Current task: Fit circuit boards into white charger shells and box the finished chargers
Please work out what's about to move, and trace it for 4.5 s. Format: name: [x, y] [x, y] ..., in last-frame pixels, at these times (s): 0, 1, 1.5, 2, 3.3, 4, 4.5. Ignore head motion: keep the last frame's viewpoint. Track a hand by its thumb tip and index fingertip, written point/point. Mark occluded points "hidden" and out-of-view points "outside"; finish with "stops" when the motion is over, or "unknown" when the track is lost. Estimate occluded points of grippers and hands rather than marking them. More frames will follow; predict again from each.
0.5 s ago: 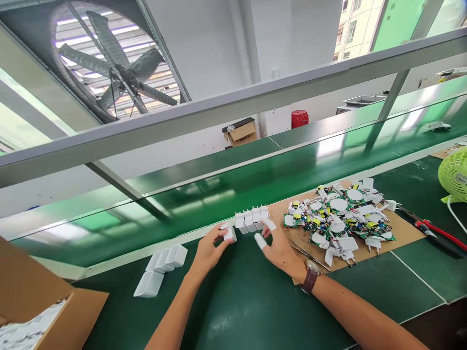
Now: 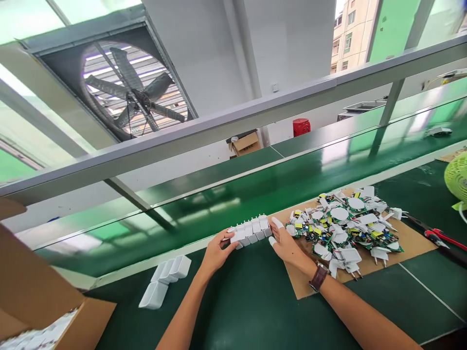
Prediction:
white charger shell: [161, 273] [222, 270] [230, 273] stops
circuit board with white plug cap: hidden hidden [298, 225] [265, 269] [251, 277] [237, 267] [237, 267]
left hand: [239, 243]/[236, 237] [232, 275]/[225, 271] [235, 287]/[234, 275] [231, 283]/[231, 282] [233, 288]/[227, 257] [235, 279]/[232, 259] [236, 279]/[234, 260]
right hand: [270, 239]/[269, 217] [303, 239]/[293, 225] [309, 231]/[301, 229] [267, 272]/[254, 257] [266, 277]/[248, 274] [253, 275]/[235, 260] [253, 275]/[234, 260]

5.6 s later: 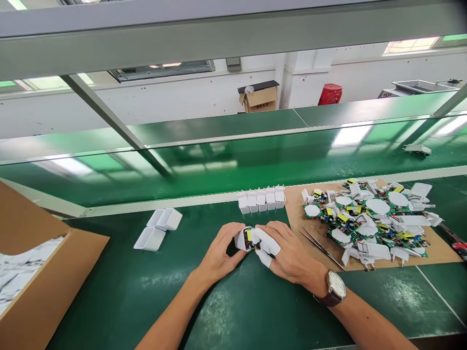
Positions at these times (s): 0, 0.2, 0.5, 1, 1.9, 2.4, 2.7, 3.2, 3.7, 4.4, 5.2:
white charger shell: [242, 239] [241, 239] [245, 242] [250, 239] [252, 241] [249, 239] [249, 239] [252, 239] [250, 245] [254, 238] [252, 244]
left hand: [245, 247]/[246, 228] [246, 246]/[246, 228] [247, 249]/[250, 230] [243, 244]/[245, 220] [255, 261]/[236, 220] [243, 242]/[244, 236] [243, 242]/[243, 236] [253, 254]/[242, 227] [253, 261]/[239, 230] [247, 246]/[246, 235] [255, 253]/[255, 251]
right hand: [265, 248]/[253, 229] [266, 247]/[252, 228] [265, 252]/[250, 234] [259, 248]/[248, 235] [261, 246]/[247, 239] [255, 249]/[245, 239] [256, 248]/[249, 239] [255, 238]/[249, 235] [254, 238]/[246, 249] [253, 253]/[258, 228] [255, 262]/[251, 225]

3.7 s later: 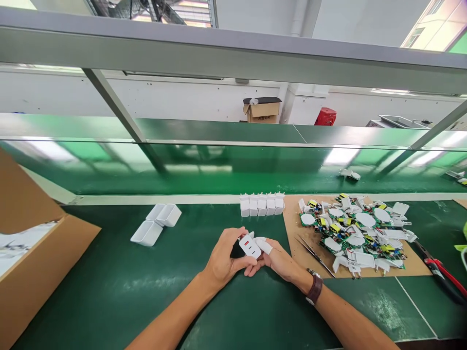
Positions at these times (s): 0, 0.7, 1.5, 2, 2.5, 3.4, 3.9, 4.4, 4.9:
white charger shell: [250, 246] [253, 240] [251, 246] [228, 214] [236, 208] stops
white charger shell: [147, 233] [147, 233] [147, 233] [147, 233] [147, 233] [148, 226] [149, 222] [236, 241] [239, 241]
circuit board with white plug cap: [350, 175] [350, 175] [350, 175] [350, 175] [350, 175] [350, 175] [350, 175] [350, 175] [283, 168]
left hand: [254, 260]/[245, 229] [248, 247]/[247, 236] [256, 253]/[256, 252] [232, 221]/[229, 216] [227, 214]/[225, 202] [165, 210]/[150, 203] [188, 222]/[183, 227] [244, 251]/[240, 240] [242, 256]/[243, 244]
right hand: [255, 239]/[246, 250] [252, 254]/[258, 231] [252, 264]/[251, 227] [250, 262]/[251, 228] [256, 258]/[252, 229] [257, 255]/[250, 231] [256, 258]/[249, 234] [294, 191]/[292, 177] [280, 169]/[283, 166]

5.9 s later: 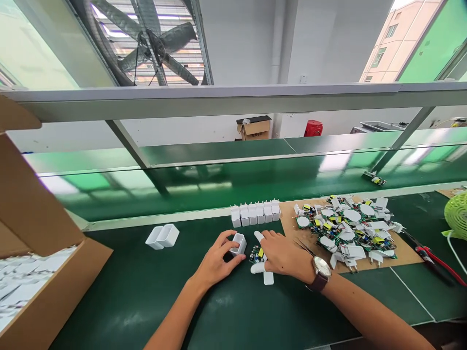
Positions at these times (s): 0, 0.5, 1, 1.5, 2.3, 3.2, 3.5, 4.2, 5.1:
white charger shell: [238, 244] [239, 244] [244, 242] [245, 239] [245, 241] [243, 241] [243, 241] [245, 241] [251, 243]
circuit board with white plug cap: [258, 256] [257, 253] [260, 250] [259, 232] [256, 232] [251, 233] [251, 232] [252, 231] [250, 238]
left hand: [240, 254]/[239, 250] [244, 259]/[240, 232] [243, 256]/[239, 230] [246, 252]/[242, 228] [246, 254]/[243, 230] [246, 255]/[244, 230] [246, 255]/[244, 231] [247, 255]/[246, 233] [246, 251]/[240, 224]
right hand: [261, 260]/[264, 255] [270, 260]/[258, 247] [270, 261]/[257, 243] [268, 255]/[261, 235] [267, 255]/[259, 237] [265, 255]/[258, 236] [266, 254]/[258, 235] [266, 254]/[256, 236] [258, 254]/[249, 244]

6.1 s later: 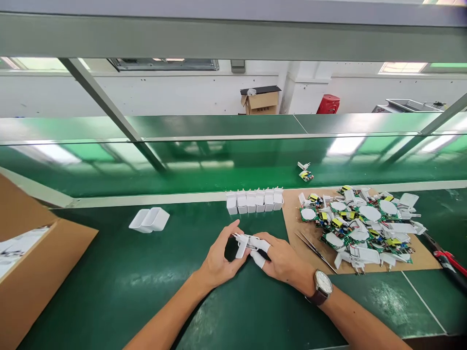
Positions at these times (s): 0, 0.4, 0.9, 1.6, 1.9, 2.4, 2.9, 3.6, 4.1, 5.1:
circuit board with white plug cap: [305, 173] [305, 173] [305, 173] [305, 173] [293, 179] [348, 208] hidden hidden hidden hidden
left hand: [244, 250]/[238, 223] [245, 250]/[239, 224] [245, 252]/[239, 224] [291, 187]/[291, 178] [286, 185]/[286, 176] [330, 213]/[334, 201] [244, 226]/[251, 216] [256, 265]/[246, 228] [257, 260]/[246, 232] [251, 263]/[254, 251]
right hand: [255, 255]/[246, 244] [256, 254]/[248, 243] [254, 256]/[247, 244] [243, 262]/[246, 250] [238, 255]/[241, 246] [246, 262]/[248, 249] [253, 256]/[247, 247] [257, 245]/[249, 240] [257, 241]/[248, 242] [253, 258]/[249, 237]

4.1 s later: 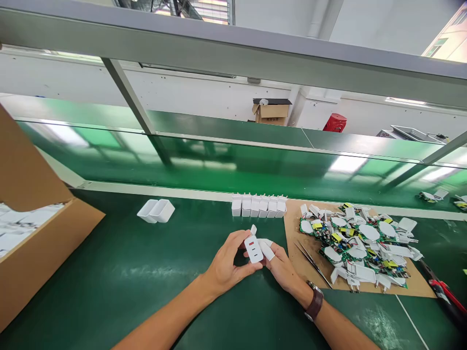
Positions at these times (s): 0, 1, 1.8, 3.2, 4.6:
white charger shell: [253, 249] [251, 250] [250, 245] [228, 207] [228, 207]
white charger shell: [149, 210] [149, 210] [149, 210] [158, 215] [240, 241]
left hand: [257, 262]/[251, 233] [251, 264]/[255, 252] [247, 257]/[251, 246] [177, 220]/[171, 223] [240, 255]/[237, 253]
right hand: [260, 243]/[249, 244] [252, 260]/[251, 238] [253, 261]/[253, 235] [257, 260]/[250, 242] [268, 260]/[277, 245]

